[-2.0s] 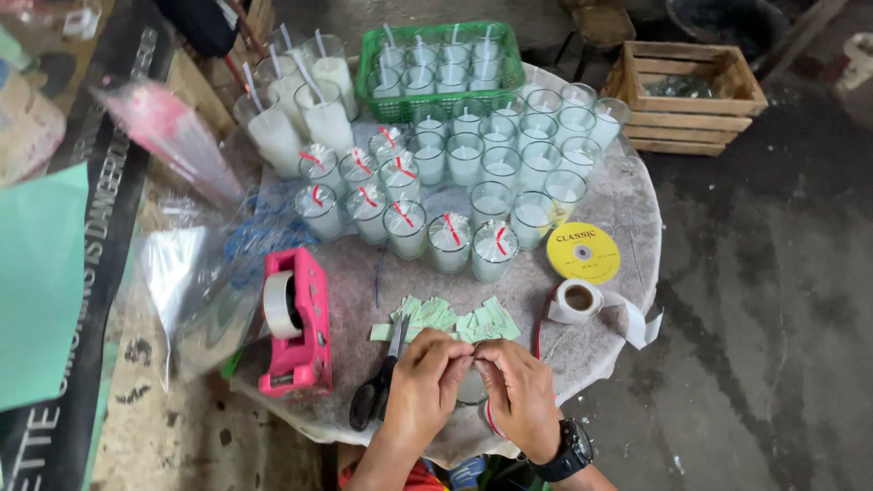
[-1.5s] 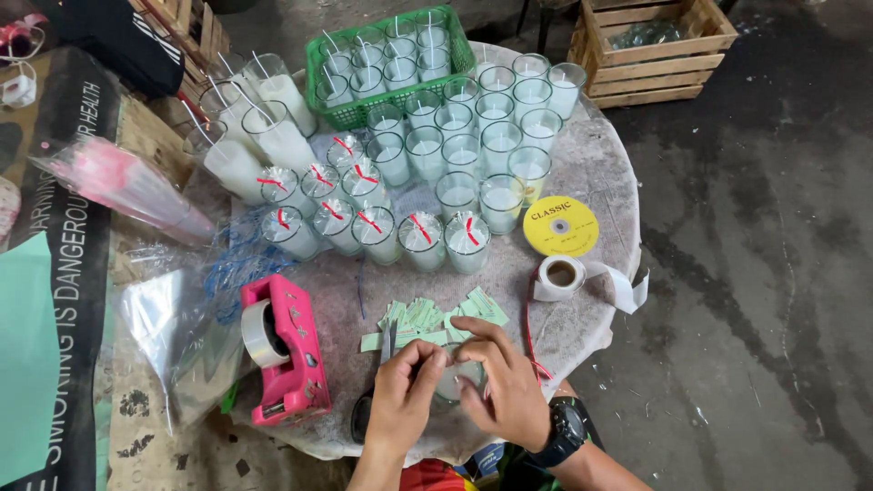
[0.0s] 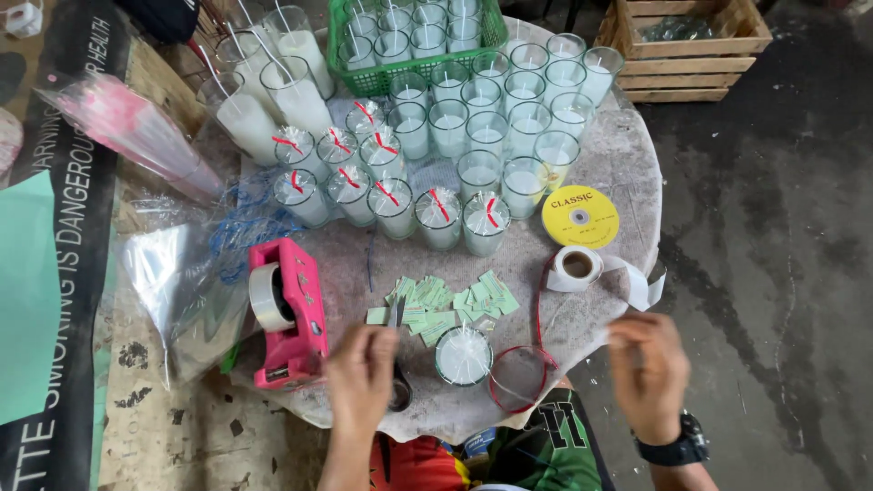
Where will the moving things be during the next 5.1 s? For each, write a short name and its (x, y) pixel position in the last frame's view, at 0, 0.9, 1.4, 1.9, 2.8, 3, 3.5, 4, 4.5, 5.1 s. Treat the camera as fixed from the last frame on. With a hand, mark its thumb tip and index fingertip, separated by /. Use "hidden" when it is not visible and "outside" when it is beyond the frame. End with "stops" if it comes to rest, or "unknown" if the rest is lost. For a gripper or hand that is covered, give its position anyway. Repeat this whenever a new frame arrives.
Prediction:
black-handled scissors: (397, 361) (397, 361) (397, 361) (397, 361) (397, 361) (397, 361) (397, 361) (397, 361) (385, 360) (393, 438)
left hand: (386, 330)/(390, 334) (460, 380)/(458, 370) (443, 346)/(443, 344) (459, 355)/(455, 349) (451, 346)/(448, 356) (453, 345)/(447, 362) (427, 344)/(412, 350) (389, 330)/(378, 329) (369, 389)/(368, 346) (413, 481)/(417, 437)
right hand: (614, 339)/(600, 331) (461, 349)/(469, 357) (477, 349)/(476, 353) (473, 344)/(472, 348) (482, 351)/(478, 346) (466, 368)/(467, 358) (504, 377)/(497, 383) (478, 386)/(484, 394) (457, 384)/(431, 338) (442, 377)/(440, 375)

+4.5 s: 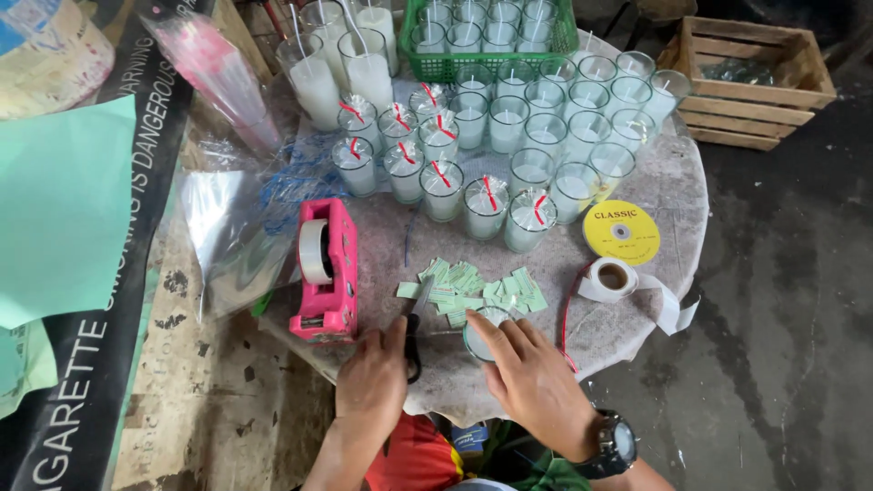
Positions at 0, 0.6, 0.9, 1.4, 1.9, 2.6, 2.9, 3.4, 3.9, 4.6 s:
black-handled scissors: (412, 334) (417, 402) (468, 434) (475, 426) (378, 433) (477, 389) (457, 377) (403, 333) stops
red ribbon: (567, 352) (567, 352) (567, 352) (567, 352) (567, 352) (567, 352) (567, 352) (567, 352) (546, 364) (502, 301)
left hand: (392, 358)/(398, 318) (432, 446)/(440, 407) (460, 490)/(481, 445) (464, 436)/(487, 445) (387, 466)/(410, 452) (477, 437)/(486, 410) (457, 420)/(474, 381) (399, 358)/(390, 314) (527, 389)/(522, 334) (469, 307)/(465, 304)
right hand: (487, 365)/(471, 315) (477, 352)/(475, 350) (460, 366)/(448, 332) (548, 329)/(523, 342) (456, 345)/(456, 342) (574, 332)/(541, 356) (608, 336)/(577, 359) (606, 367)/(607, 350) (547, 370)/(543, 369) (521, 313)/(525, 308)

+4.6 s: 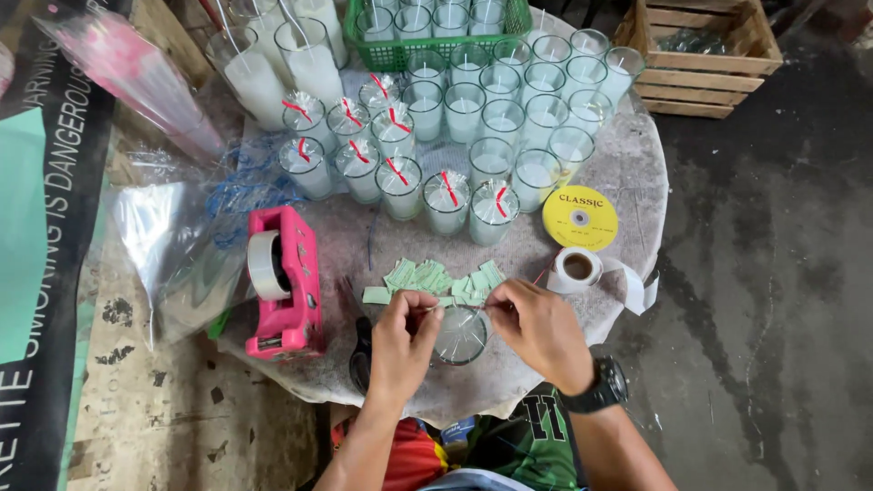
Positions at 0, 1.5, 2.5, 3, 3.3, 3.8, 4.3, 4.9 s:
red ribbon: (467, 307) (465, 323) (470, 331) (469, 340) (468, 344) (463, 351) (466, 369) (486, 357)
left hand: (437, 310)/(433, 307) (458, 326)/(456, 327) (456, 328)/(455, 336) (458, 358)/(442, 367) (459, 372)/(446, 379) (465, 372)/(444, 385) (478, 395)/(459, 408) (383, 368)/(365, 323)
right hand: (491, 311)/(494, 306) (479, 334)/(480, 334) (478, 341)/(480, 331) (491, 334)/(493, 337) (500, 318)/(496, 302) (465, 331)/(467, 332) (454, 319)/(469, 334) (473, 361)/(493, 297)

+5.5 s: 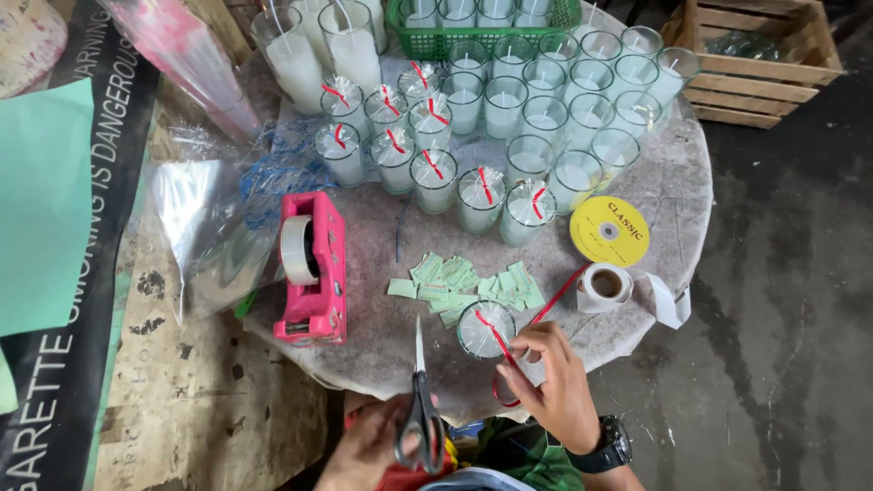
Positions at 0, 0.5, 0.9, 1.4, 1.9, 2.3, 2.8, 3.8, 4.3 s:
glass candle in clear wrap: (486, 329) (486, 329) (486, 329) (486, 329) (486, 329) (486, 329) (486, 329) (476, 333) (448, 271)
black-handled scissors: (420, 402) (483, 435) (490, 412) (483, 402) (437, 379) (410, 336) (447, 318) (399, 323) (391, 348)
red ribbon: (510, 357) (517, 345) (522, 345) (519, 347) (533, 338) (556, 326) stops
left hand: (415, 434)/(432, 399) (483, 489)/(488, 440) (498, 460)/(496, 417) (495, 442)/(490, 399) (434, 410)/(437, 352) (381, 353)/(393, 319) (412, 329)/(423, 308) (416, 379)/(394, 327) (469, 292)/(449, 215)
right hand: (504, 364)/(513, 347) (524, 352)/(524, 358) (526, 354)/(531, 363) (522, 348)/(525, 359) (537, 320)/(528, 294) (510, 317)/(497, 314) (487, 320)/(490, 319) (478, 368)/(492, 320) (519, 346)/(523, 348)

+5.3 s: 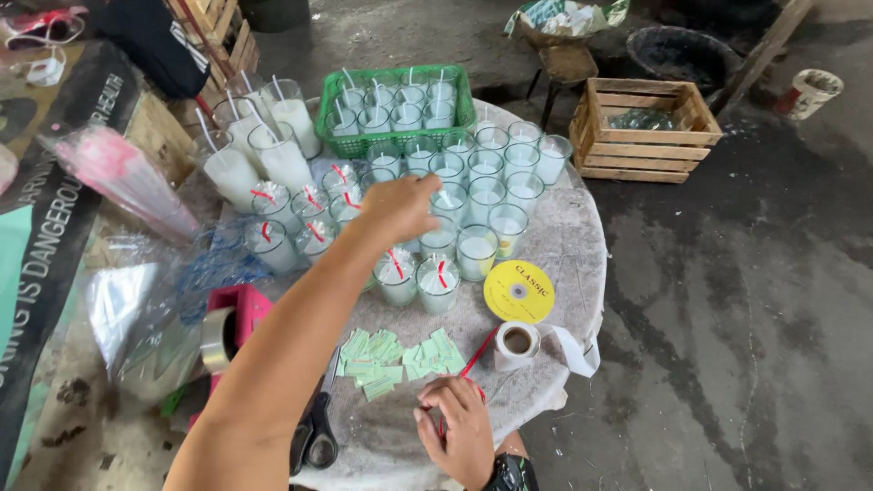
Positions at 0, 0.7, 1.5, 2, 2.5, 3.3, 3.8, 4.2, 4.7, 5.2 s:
glass candle in clear wrap: (438, 239) (368, 335) (412, 409) (413, 410) (406, 411) (384, 425) stops
thin blue tie string: hidden hidden hidden hidden (144, 248) (178, 365) (325, 468) (229, 450) (289, 442) (330, 437)
left hand: (436, 225)/(434, 183) (352, 270)/(350, 273) (132, 284)/(133, 285) (230, 255)/(218, 260) (114, 206)/(116, 206) (177, 340)/(182, 344) (289, 458)/(290, 470) (171, 470)/(234, 432) (297, 405)/(310, 380) (367, 455)/(365, 383)
right hand: (420, 408)/(426, 409) (425, 420)/(435, 377) (389, 447)/(408, 384) (394, 446)/(413, 386) (390, 446)/(420, 386) (434, 433)/(446, 387) outside/(348, 490) outside (399, 415)/(383, 395) (405, 470)/(429, 354)

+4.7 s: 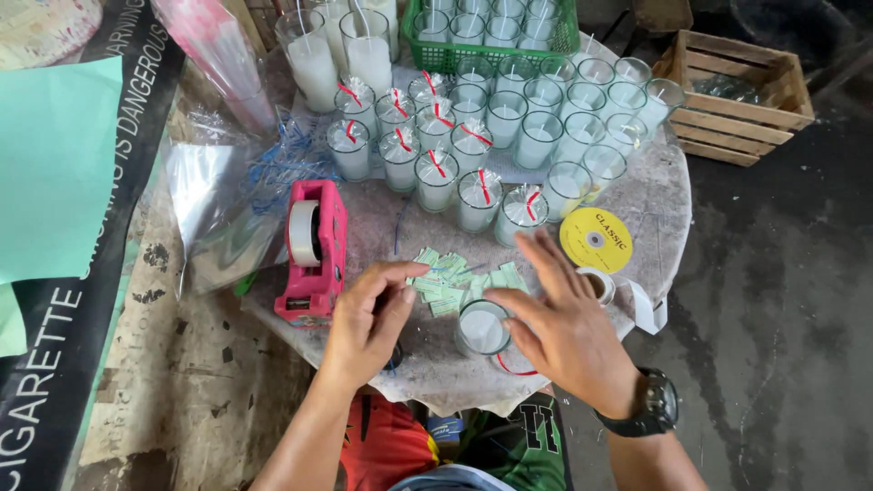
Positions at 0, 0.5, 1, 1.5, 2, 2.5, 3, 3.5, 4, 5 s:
glass candle in clear wrap: (483, 327) (483, 327) (484, 329) (482, 333) (493, 336) (495, 334) (492, 333) (493, 336) (490, 336) (493, 370)
thin blue tie string: (398, 327) (414, 335) (444, 334) hidden hidden hidden hidden hidden hidden (406, 327)
left hand: (408, 294)/(422, 274) (450, 357)/(452, 292) (477, 362)/(480, 305) (494, 346)/(473, 320) (493, 333)/(475, 334) (491, 329)/(479, 331) (496, 330)/(482, 330) (486, 332)/(478, 327) (484, 331)/(480, 317) (431, 269)/(448, 258)
right hand: (508, 322)/(494, 300) (502, 374)/(532, 272) (490, 357)/(501, 286) (498, 325)/(492, 323) (520, 332)/(504, 315) (538, 335)/(517, 304) (502, 342)/(491, 317) (503, 336)/(495, 320) (499, 337)/(493, 322) (511, 356)/(483, 357)

